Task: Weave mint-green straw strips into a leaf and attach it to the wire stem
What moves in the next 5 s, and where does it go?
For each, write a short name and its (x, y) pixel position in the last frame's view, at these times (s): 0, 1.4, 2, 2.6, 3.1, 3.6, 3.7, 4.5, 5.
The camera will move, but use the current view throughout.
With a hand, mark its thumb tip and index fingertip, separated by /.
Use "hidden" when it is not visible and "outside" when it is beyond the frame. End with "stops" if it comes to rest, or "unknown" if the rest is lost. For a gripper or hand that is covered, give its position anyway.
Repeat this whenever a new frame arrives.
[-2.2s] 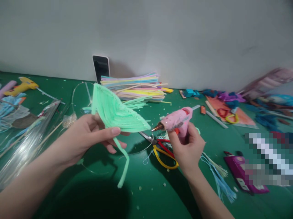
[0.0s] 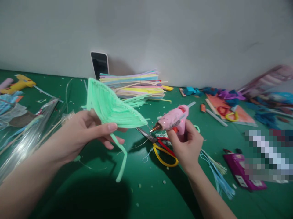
pink hot glue gun: (175, 118) (157, 126) (158, 125) (157, 125) (161, 122) (161, 121) (161, 121) (171, 121) (173, 118)
left hand: (120, 127)/(117, 129) (119, 124)/(119, 123) (118, 125)/(118, 123) (118, 126)/(118, 126) (121, 129)/(121, 131) (121, 130)/(121, 131) (121, 130)/(121, 131) (119, 117)/(116, 127) (120, 119)/(115, 126)
right hand: (168, 128)/(173, 130) (153, 133)/(154, 137) (154, 134)/(155, 135) (154, 133)/(154, 135) (156, 130)/(157, 131) (157, 129)/(157, 130) (157, 129)/(157, 130) (169, 122)/(172, 118) (133, 166)/(137, 155)

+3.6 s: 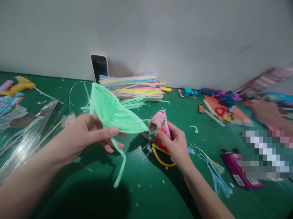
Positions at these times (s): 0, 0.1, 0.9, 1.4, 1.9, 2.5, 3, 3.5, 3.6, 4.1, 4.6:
mint-green woven leaf on wire stem: (114, 114) (114, 114) (114, 111) (117, 112) (117, 114) (122, 117) (123, 119) (125, 120) (125, 120) (124, 120) (124, 123)
pink hot glue gun: (160, 122) (160, 122) (170, 122) stops
left hand: (121, 131)/(121, 132) (121, 131)/(121, 133) (119, 119)/(116, 128) (120, 121)/(116, 127) (119, 124)/(113, 135) (124, 128)/(119, 139) (125, 129)/(116, 140) (128, 132)/(119, 144) (129, 132)/(119, 145) (129, 131)/(118, 150) (132, 142)/(122, 144)
right hand: (156, 130)/(156, 131) (156, 130)/(156, 131) (168, 123)/(171, 119) (133, 166)/(137, 155) (158, 142)/(158, 139) (167, 127)/(166, 126) (162, 130)/(161, 130) (143, 144)/(133, 141) (140, 144)/(132, 142) (163, 127)/(156, 127) (150, 137)/(150, 135)

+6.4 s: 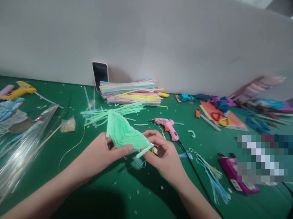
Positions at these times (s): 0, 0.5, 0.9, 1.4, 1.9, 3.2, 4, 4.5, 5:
mint-green woven leaf on wire stem: (125, 133) (127, 135) (127, 134) (124, 130) (121, 128) (114, 135) (114, 124) (117, 127) (108, 121)
left hand: (135, 147)/(130, 144) (135, 148)/(133, 143) (129, 148)/(130, 153) (131, 143)/(119, 154) (129, 146)/(126, 142) (135, 159)/(127, 148) (123, 141)/(104, 149) (127, 143)/(115, 146) (119, 136)/(98, 148)
right hand: (142, 150)/(143, 149) (142, 149)/(145, 151) (142, 149)/(146, 152) (142, 156)/(143, 137) (151, 139)/(147, 139) (151, 149)/(151, 149) (151, 139)/(147, 136) (147, 141)/(147, 143) (151, 140)/(148, 137)

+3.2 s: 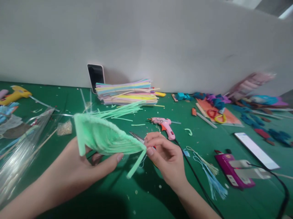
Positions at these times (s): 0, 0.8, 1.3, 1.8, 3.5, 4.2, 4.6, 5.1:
mint-green woven leaf on wire stem: (108, 136) (109, 126) (112, 128) (103, 123) hidden (99, 119) (98, 117) (98, 115)
scissors with red and yellow handles: (144, 142) (144, 142) (144, 142) (144, 142) (144, 142) (153, 149) (172, 138) (159, 144)
left hand: (129, 160)/(122, 149) (118, 142)/(99, 151) (122, 144)/(110, 148) (114, 137)/(93, 150) unknown
right hand: (146, 148)/(145, 149) (146, 139)/(142, 136) (143, 141)/(142, 143) (146, 139)/(143, 137) (150, 135)/(148, 152) (167, 157)/(157, 141) (158, 138)/(163, 131) (153, 145)/(155, 134)

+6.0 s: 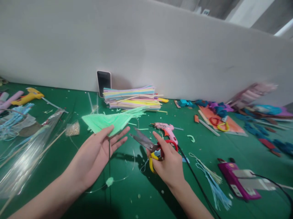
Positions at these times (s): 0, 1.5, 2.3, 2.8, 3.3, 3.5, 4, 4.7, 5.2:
mint-green woven leaf on wire stem: (107, 123) (113, 130) (110, 127) (109, 126) (100, 117) (98, 119) (104, 125) (106, 128) (114, 115)
scissors with red and yellow handles: (156, 149) (161, 140) (159, 132) (158, 134) (146, 150) (144, 148) (141, 154) stops
left hand: (115, 128)/(117, 127) (122, 136)/(127, 131) (117, 133)/(123, 128) (116, 132)/(120, 128) (109, 128)/(101, 144) (106, 129)/(94, 153) (110, 137)/(97, 158) (119, 144)/(115, 145) (111, 124)/(111, 118)
right hand: (151, 151)/(154, 133) (159, 142)/(159, 129) (160, 127)/(161, 126) (156, 129)/(158, 130) (137, 160)/(147, 146) (136, 162)/(142, 142) (135, 142)/(134, 144) (135, 140)/(136, 144) (143, 119)/(137, 125)

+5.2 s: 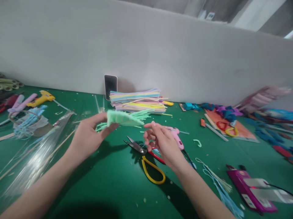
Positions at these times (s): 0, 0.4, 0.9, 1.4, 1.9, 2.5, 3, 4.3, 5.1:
mint-green woven leaf on wire stem: (123, 119) (135, 146) (135, 140) (136, 134) (129, 149) (130, 153) (128, 154) (134, 153) (137, 152)
right hand: (150, 123)/(144, 128) (156, 126)/(149, 129) (159, 127)/(152, 127) (159, 126)/(155, 124) (142, 138)/(145, 129) (140, 142)/(142, 132) (138, 143)/(139, 134) (143, 142)/(147, 129) (145, 142)/(149, 130)

